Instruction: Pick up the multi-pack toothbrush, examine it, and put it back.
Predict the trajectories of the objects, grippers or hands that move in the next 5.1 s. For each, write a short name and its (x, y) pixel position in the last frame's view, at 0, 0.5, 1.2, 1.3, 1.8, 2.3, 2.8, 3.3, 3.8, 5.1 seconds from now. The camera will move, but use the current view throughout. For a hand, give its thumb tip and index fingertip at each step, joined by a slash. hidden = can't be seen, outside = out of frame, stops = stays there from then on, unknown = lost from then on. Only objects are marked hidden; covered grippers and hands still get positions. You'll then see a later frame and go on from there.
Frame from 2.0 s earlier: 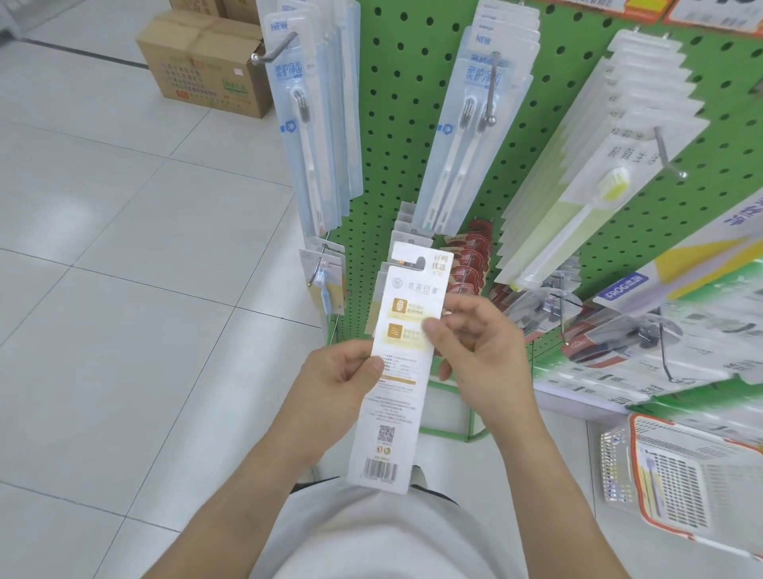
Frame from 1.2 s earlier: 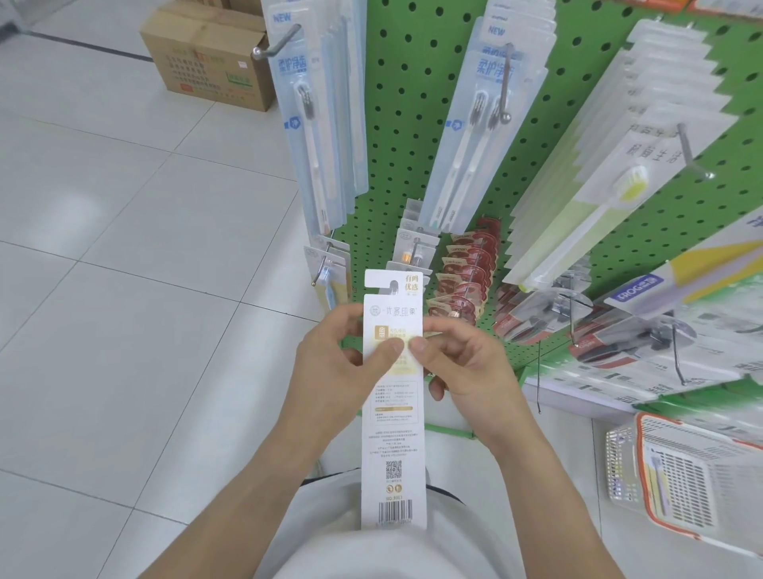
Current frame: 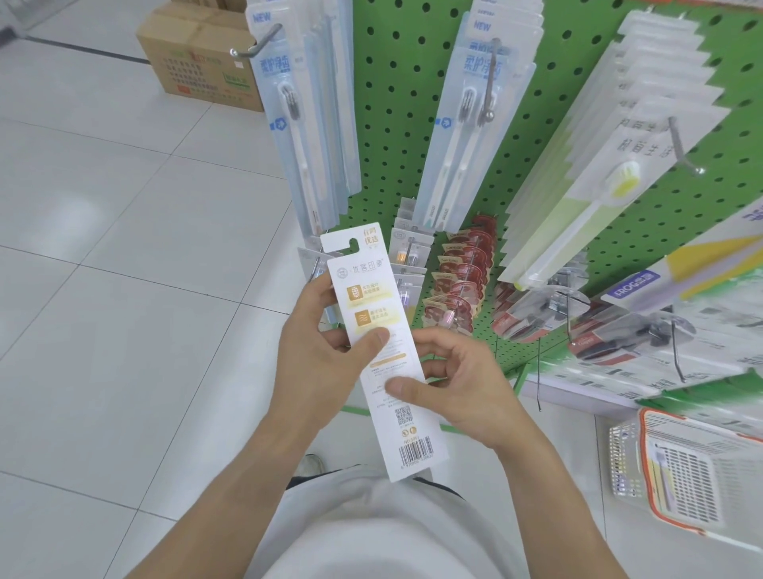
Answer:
blue and purple toothbrush twin pack: (383, 351) (358, 332) (355, 339) (356, 330) (349, 325) (385, 351) (387, 367) (387, 353) (398, 330) (392, 303)
left hand: (384, 333)/(352, 270) (361, 315)/(323, 264) (352, 303)/(317, 277) (361, 303)/(330, 276) (338, 317)/(356, 309) (366, 346)/(385, 343) (372, 334)/(380, 283) (376, 326)/(380, 284) (389, 299)/(407, 265) (393, 237)/(394, 233)
right hand: (390, 384)/(392, 339) (396, 418)/(387, 368) (402, 407)/(386, 377) (404, 396)/(384, 370) (380, 409)/(392, 366) (424, 308)/(426, 288) (417, 317)/(415, 314) (413, 320)/(414, 315) (419, 299)/(417, 309) (410, 275)/(409, 263)

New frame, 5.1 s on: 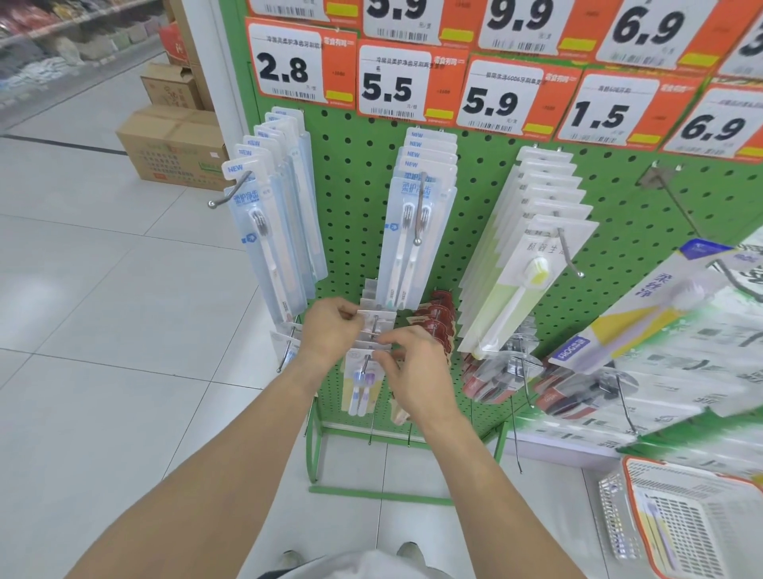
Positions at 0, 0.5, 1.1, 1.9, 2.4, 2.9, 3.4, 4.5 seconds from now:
orange and gray toothbrush twin pack: (373, 331) (371, 327) (344, 333) (333, 398) (367, 475) (380, 485) (376, 476) (373, 425)
left hand: (359, 316)/(360, 312) (349, 306)/(355, 312) (331, 315)/(333, 323) (284, 335)/(289, 343) (314, 362)/(310, 366) (342, 409)/(355, 399) (354, 430)/(369, 423) (352, 455)/(363, 457)
right hand: (377, 352)/(375, 339) (377, 349)/(375, 339) (372, 349)/(377, 341) (371, 350)/(378, 341) (370, 405)/(366, 411) (388, 415)/(380, 427) (391, 430)/(387, 420) (383, 444)/(380, 418)

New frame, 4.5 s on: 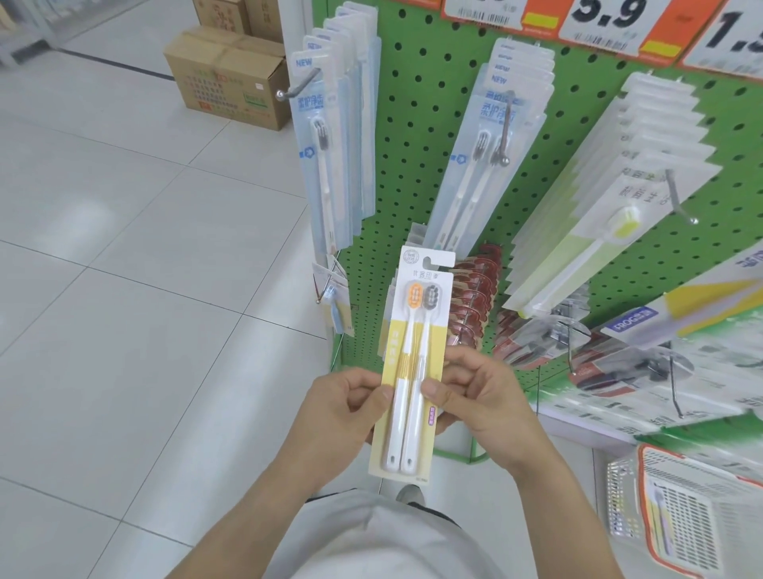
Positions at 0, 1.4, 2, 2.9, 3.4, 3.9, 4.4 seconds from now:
orange and gray toothbrush twin pack: (412, 364) (383, 381) (394, 394) (400, 403) (379, 371) (373, 374) (361, 361)
left hand: (385, 391)/(396, 394) (351, 343)/(370, 329) (374, 342)/(377, 320) (378, 360)/(386, 322) (346, 341)/(341, 315) (356, 343)/(336, 322) (343, 341)/(327, 330)
right hand: (419, 384)/(418, 360) (385, 375)/(396, 335) (396, 355)/(421, 326) (398, 335)/(411, 319) (381, 419)/(376, 371) (394, 430)/(374, 383) (396, 402)/(368, 365)

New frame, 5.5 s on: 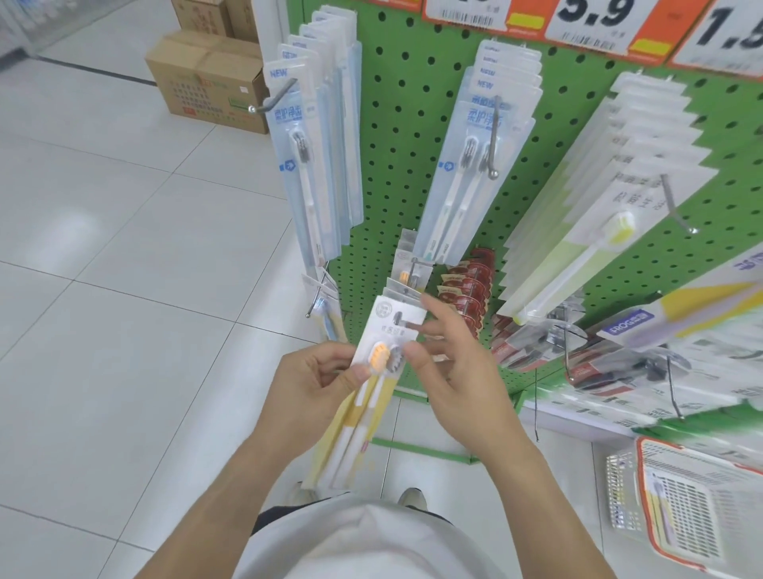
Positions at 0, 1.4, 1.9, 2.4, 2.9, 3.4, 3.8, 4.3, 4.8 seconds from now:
orange and gray toothbrush twin pack: (364, 394) (391, 347) (388, 347) (388, 344) (387, 346) (386, 346) (386, 346) (395, 347) hidden
orange and gray toothbrush twin pack: (409, 273) (409, 273) (408, 277) (412, 273) (411, 272) (398, 282) (377, 284) (350, 337) (402, 436)
left hand: (367, 367)/(370, 357) (362, 318)/(376, 303) (381, 257)/(395, 239) (398, 261)/(403, 262) (383, 254)/(401, 257) (371, 265)/(378, 280) (364, 266)/(368, 267) (297, 260)/(302, 266) (352, 315)/(357, 312)
right hand: (407, 342)/(417, 299) (414, 313)/(409, 313) (416, 310)/(417, 293) (416, 309)/(416, 300) (415, 310)/(414, 300) (416, 310)/(417, 297) (417, 309)/(416, 294) (413, 310)/(424, 286) (394, 369)/(400, 339)

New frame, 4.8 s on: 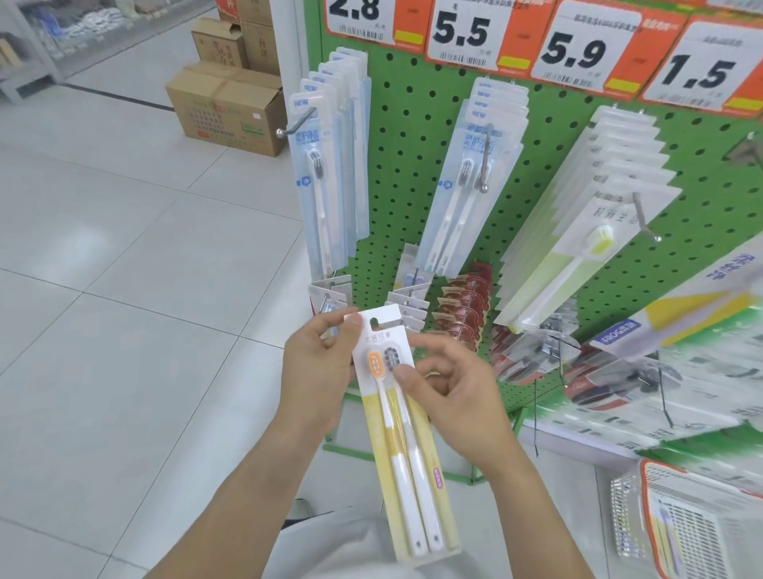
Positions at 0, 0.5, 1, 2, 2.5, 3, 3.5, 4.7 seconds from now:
orange and gray toothbrush twin pack: (403, 430) (425, 439) (416, 419) (401, 360) (400, 350) (389, 348) (413, 372) (413, 418)
left hand: (358, 318)/(363, 315) (396, 376)/(405, 369) (401, 397)/(412, 385) (378, 373)/(385, 353) (389, 370)/(375, 341) (396, 362)/(375, 335) (387, 361)/(407, 354) (396, 387)/(401, 390)
right hand: (396, 368)/(402, 340) (431, 399)/(431, 394) (432, 402)/(426, 400) (415, 405)/(411, 408) (414, 407)/(418, 404) (398, 401)/(399, 390) (407, 389)/(428, 349) (403, 369)/(426, 355)

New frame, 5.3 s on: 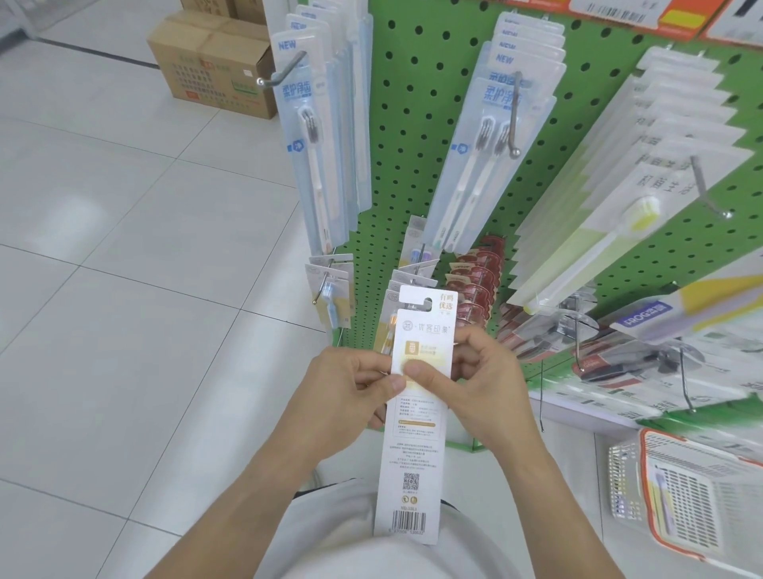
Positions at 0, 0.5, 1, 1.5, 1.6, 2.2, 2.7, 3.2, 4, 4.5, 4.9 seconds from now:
orange and gray toothbrush twin pack: (416, 412) (391, 361) (390, 370) (409, 369) (399, 356) (382, 380) (381, 387) (389, 374) (404, 343) (394, 343) (401, 341)
left hand: (397, 378)/(410, 374) (369, 337)/(371, 333) (375, 315)/(359, 306) (404, 337)/(389, 287) (419, 336)/(397, 294) (374, 340)/(384, 333) (389, 333)/(392, 295) (390, 334)/(394, 296) (393, 295)/(409, 287) (395, 240)/(401, 231) (406, 241)/(407, 229)
right hand: (405, 367)/(428, 344) (395, 428)/(389, 387) (410, 474)/(388, 419) (411, 371)/(402, 353) (400, 382)/(386, 365) (410, 343)/(430, 316) (400, 346)/(424, 302) (398, 348)/(412, 299) (417, 326)/(410, 297) (417, 298)/(419, 292) (415, 298)/(416, 293)

